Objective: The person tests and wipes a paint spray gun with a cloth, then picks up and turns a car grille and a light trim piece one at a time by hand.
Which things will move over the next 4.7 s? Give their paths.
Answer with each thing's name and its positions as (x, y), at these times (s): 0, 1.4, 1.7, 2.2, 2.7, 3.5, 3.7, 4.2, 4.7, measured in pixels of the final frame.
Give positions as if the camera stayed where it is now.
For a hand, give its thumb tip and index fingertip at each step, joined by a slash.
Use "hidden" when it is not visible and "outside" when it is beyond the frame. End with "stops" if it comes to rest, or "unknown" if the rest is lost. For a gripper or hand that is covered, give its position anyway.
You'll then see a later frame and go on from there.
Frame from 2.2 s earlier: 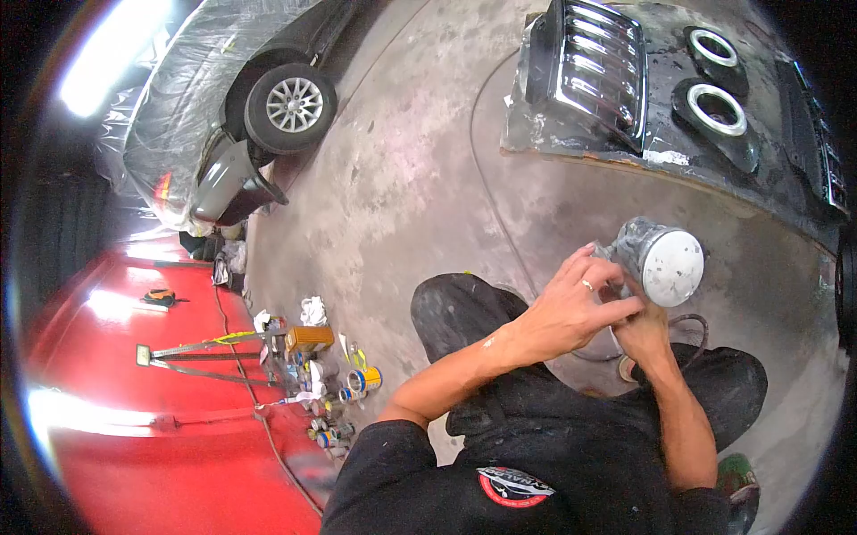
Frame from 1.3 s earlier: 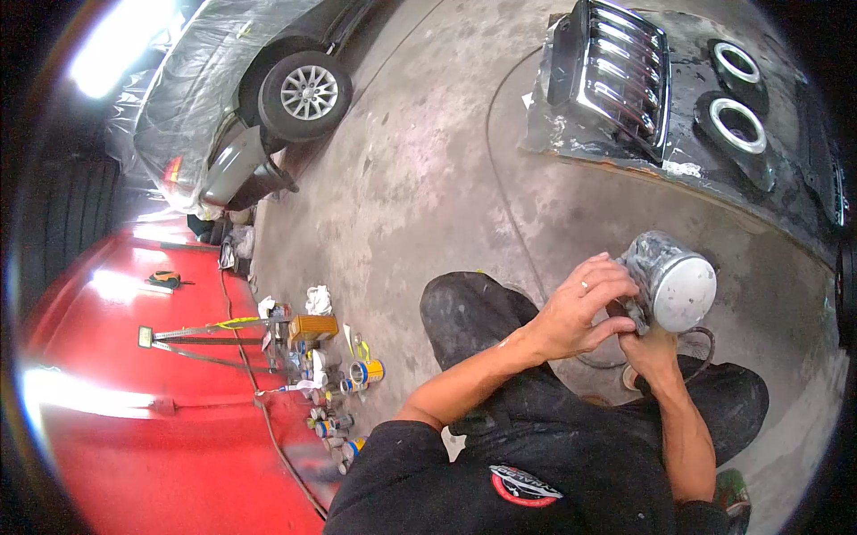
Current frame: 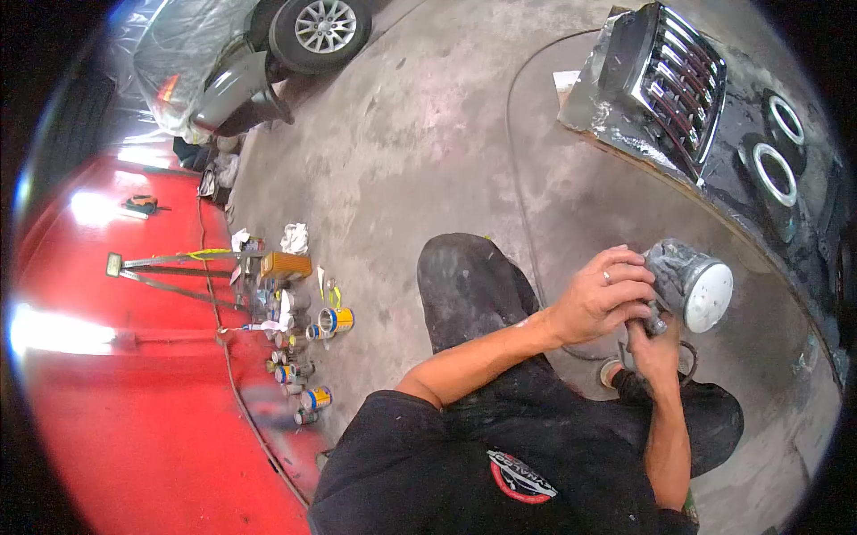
metal paint spray gun with cup: (675, 285) (683, 291) (676, 286) (688, 289) (689, 287) (687, 281) (692, 284) (693, 285) (742, 285)
left hand: (642, 316)/(649, 295) (656, 316)/(660, 305) (622, 307)/(627, 302) (637, 359)/(650, 348) (637, 364)/(652, 351) (638, 361)/(652, 353) (639, 361)/(651, 354) (607, 266)/(623, 272) (620, 121)/(631, 137)
right hand: (632, 314)/(639, 297) (638, 312)/(646, 302) (640, 298)/(643, 293) (655, 288)/(652, 296) (659, 289)/(652, 297) (657, 289)/(653, 289) (663, 296)/(657, 294) (667, 301)/(651, 306) (733, 303)/(693, 294)

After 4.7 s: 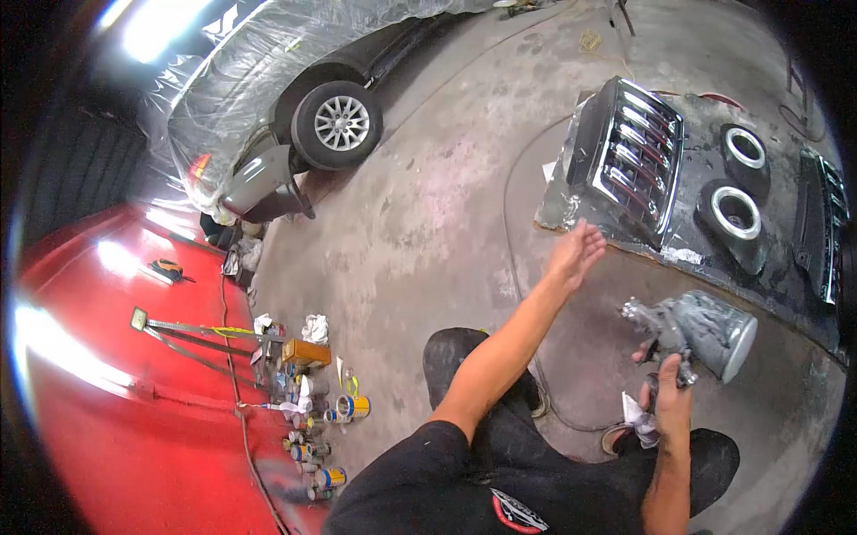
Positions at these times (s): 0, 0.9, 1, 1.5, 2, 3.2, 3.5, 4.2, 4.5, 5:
metal paint spray gun with cup: (688, 334) (725, 327) (723, 327) (722, 336) (698, 326) (698, 312) (712, 300) (718, 297) (705, 300) (690, 309)
large chrome and black car grille: (629, 156) (607, 128) (556, 97) (425, 237) (496, 308) (537, 339) (534, 343) (546, 348) (546, 342) (555, 348)
left hand: (582, 218)/(596, 228) (567, 114)/(585, 121) (516, 113)/(528, 112) (326, 324)/(377, 320) (391, 402)/(444, 379) (433, 429)/(480, 404) (428, 441)/(468, 396) (410, 450)/(470, 410) (427, 435)/(480, 399) (443, 432)/(498, 402)
right hand: (676, 352)/(647, 354) (707, 340)/(679, 334) (706, 339)/(679, 332) (699, 376)/(662, 375) (671, 354)/(642, 371) (671, 337)/(647, 365) (686, 318)/(659, 352) (696, 312)/(665, 345) (682, 326)/(656, 356) (669, 348)/(645, 367)

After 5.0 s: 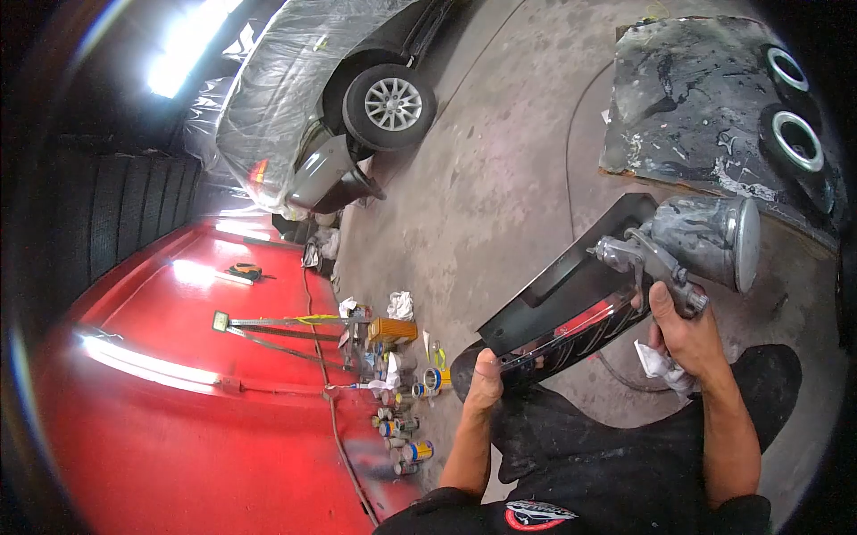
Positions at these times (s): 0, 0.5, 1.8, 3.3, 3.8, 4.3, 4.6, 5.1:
metal paint spray gun with cup: (678, 251) (667, 261) (636, 291) (724, 240) (702, 246) (643, 282) (627, 306) (719, 243)
large chrome and black car grille: (570, 294) (560, 286) (553, 274) (564, 275) (569, 274) (564, 270) (551, 270) (567, 276)
left hand: (478, 367)/(534, 347) (463, 365)/(524, 348) (462, 364)/(520, 331) (501, 354)/(515, 342) (493, 351)/(515, 341) (487, 350)/(521, 341) (485, 344)/(516, 333) (515, 359)/(523, 347)
right hand: (652, 286)/(646, 308) (644, 292)/(634, 312) (611, 339)/(617, 334) (691, 244)/(678, 269) (670, 267)/(663, 291) (618, 331)/(619, 330) (609, 354)/(609, 348) (691, 255)/(675, 262)

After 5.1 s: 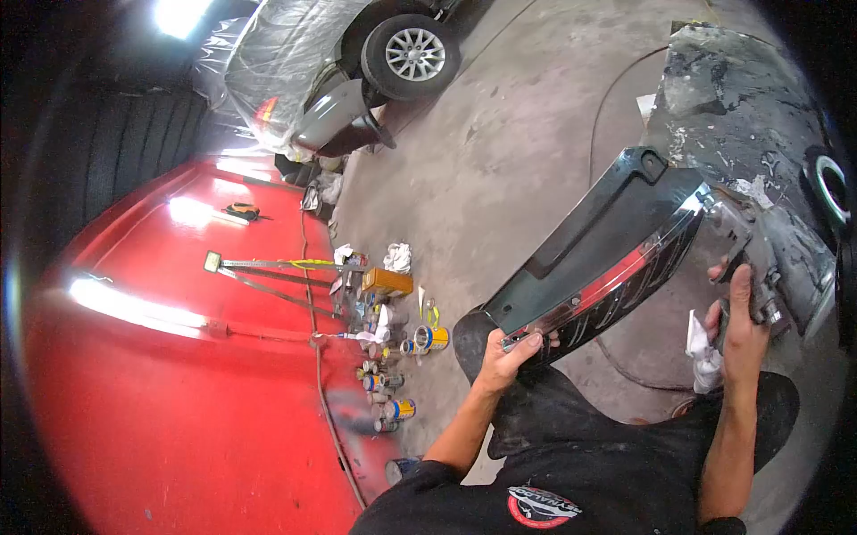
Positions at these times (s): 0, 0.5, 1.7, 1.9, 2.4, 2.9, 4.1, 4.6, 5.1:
metal paint spray gun with cup: (769, 263) (729, 271) (675, 300) (667, 305) (680, 301) (750, 249) (784, 244) (753, 241) (698, 281)
large chrome and black car grille: (605, 257) (606, 267) (645, 230) (644, 223) (581, 223) (593, 227) (616, 250) (625, 252) (629, 246)
left hand: (538, 338)/(547, 326) (543, 344)/(553, 330) (607, 329)/(607, 311) (608, 322)/(611, 303) (557, 326)/(554, 307) (548, 332)/(543, 310) (564, 348)/(564, 327) (583, 343)/(580, 323) (587, 340)/(582, 324)
right hand: (742, 267)/(721, 269) (693, 304)/(681, 311) (644, 352)/(638, 337) (639, 358)/(644, 335) (640, 347)/(642, 329) (720, 273)/(702, 288) (761, 253)/(737, 266) (731, 269)/(712, 280) (673, 334)/(669, 317)

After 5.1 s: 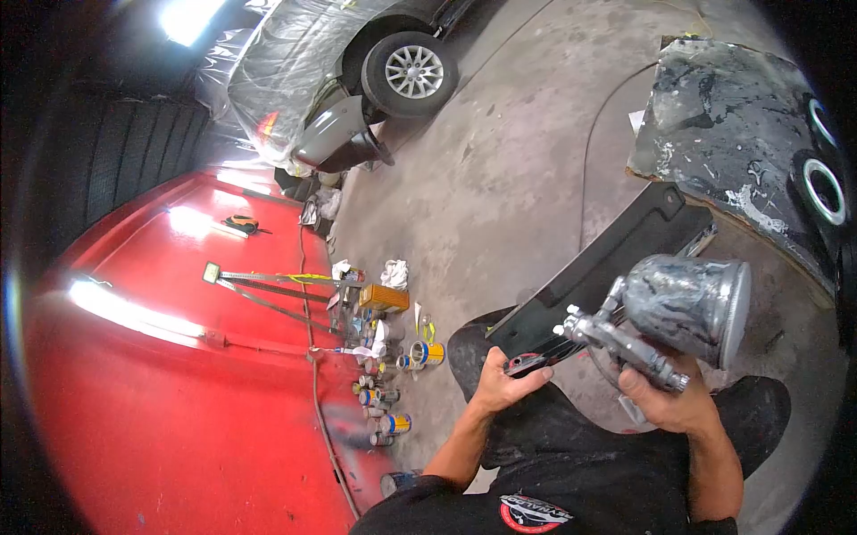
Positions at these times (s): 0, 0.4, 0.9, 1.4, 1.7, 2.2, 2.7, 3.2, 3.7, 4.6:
metal paint spray gun with cup: (656, 321) (727, 277) (744, 271) (693, 288) (670, 311) (653, 325) (698, 287) (752, 266) (702, 281) (636, 334)
large chrome and black car grille: (596, 278) (591, 277) (582, 272) (586, 265) (594, 261) (604, 259) (570, 283) (567, 293) (563, 281) (573, 270)
left hand: (548, 372)/(544, 356) (541, 370)/(538, 353) (536, 360)/(535, 343) (545, 349)/(543, 338) (562, 345)/(560, 332) (562, 341)/(562, 320) (531, 357)/(535, 344) (515, 377)/(514, 359) (520, 359)/(521, 341) (536, 351)/(538, 331)
right hand: (622, 376)/(624, 357) (676, 307)/(670, 310) (704, 290)/(693, 306) (656, 333)/(656, 322) (635, 359)/(635, 336) (618, 382)/(623, 352) (657, 327)/(657, 317) (709, 275)/(696, 290) (671, 316)/(666, 315) (608, 399)/(612, 369)

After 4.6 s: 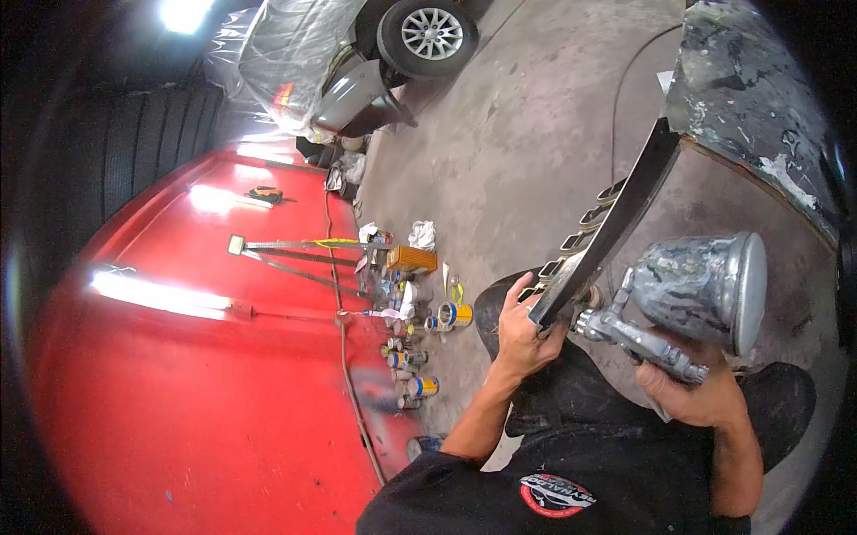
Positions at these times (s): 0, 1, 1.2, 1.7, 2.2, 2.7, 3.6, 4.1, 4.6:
metal paint spray gun with cup: (672, 305) (773, 246) (790, 243) (709, 276) (644, 327) (635, 327) (619, 336) (651, 334) (621, 345)
large chrome and black car grille: (605, 230) (591, 249) (581, 241) (589, 216) (576, 186) (491, 196) (519, 192) (550, 217) (548, 206)
left hand: (565, 316)/(567, 295) (542, 337)/(538, 316) (525, 341)/(514, 316) (530, 298)/(545, 289) (487, 276)/(541, 256) (420, 282)/(464, 254) (431, 283)/(477, 256) (472, 276)/(526, 259) (474, 278)/(524, 260)
right hand: (639, 376)/(644, 341) (735, 257)/(721, 282) (756, 242)/(738, 267) (671, 319)/(670, 302) (604, 381)/(620, 346) (604, 376)/(623, 349) (587, 391)/(605, 346) (596, 381)/(611, 346) (581, 404)/(597, 365)

